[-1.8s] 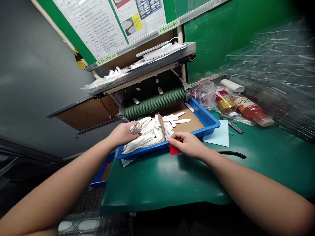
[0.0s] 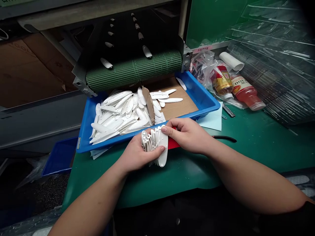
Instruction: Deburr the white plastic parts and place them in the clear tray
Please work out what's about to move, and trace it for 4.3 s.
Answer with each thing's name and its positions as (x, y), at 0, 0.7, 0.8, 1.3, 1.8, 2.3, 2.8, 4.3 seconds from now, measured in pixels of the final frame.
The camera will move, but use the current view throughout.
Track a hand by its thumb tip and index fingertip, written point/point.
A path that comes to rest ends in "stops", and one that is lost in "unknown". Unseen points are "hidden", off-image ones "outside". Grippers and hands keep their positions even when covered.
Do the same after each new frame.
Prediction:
bunch of white plastic parts: (155, 144) (155, 141) (157, 143) (156, 150) (160, 154) (160, 154) (161, 156) (150, 141)
red square scraper card: (173, 142) (173, 135) (182, 118) (178, 119) (178, 129) (179, 134) (175, 140) (155, 163)
left hand: (165, 147)/(160, 139) (161, 147)/(158, 143) (160, 149)/(162, 142) (152, 149)/(162, 145) (156, 152)/(164, 148) (155, 153)/(164, 150) (154, 153)/(164, 153) (164, 149)/(161, 142)
right hand: (161, 128)/(167, 137) (164, 121)/(171, 130) (174, 111)/(177, 117) (171, 118)/(177, 120) (170, 128)/(176, 128) (169, 124)/(176, 127) (169, 138)/(174, 138) (156, 136)/(152, 127)

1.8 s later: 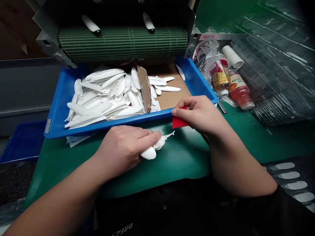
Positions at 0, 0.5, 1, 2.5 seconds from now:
bunch of white plastic parts: (155, 146) (154, 146) (155, 147) (144, 130)
red square scraper card: (181, 118) (184, 123) (176, 131) (148, 155)
left hand: (150, 142)/(160, 139) (149, 143)/(160, 141) (147, 144)/(158, 144) (161, 139)/(156, 132)
right hand: (170, 117)/(175, 118) (171, 112)/(176, 116) (168, 128)/(172, 129) (153, 125)/(148, 114)

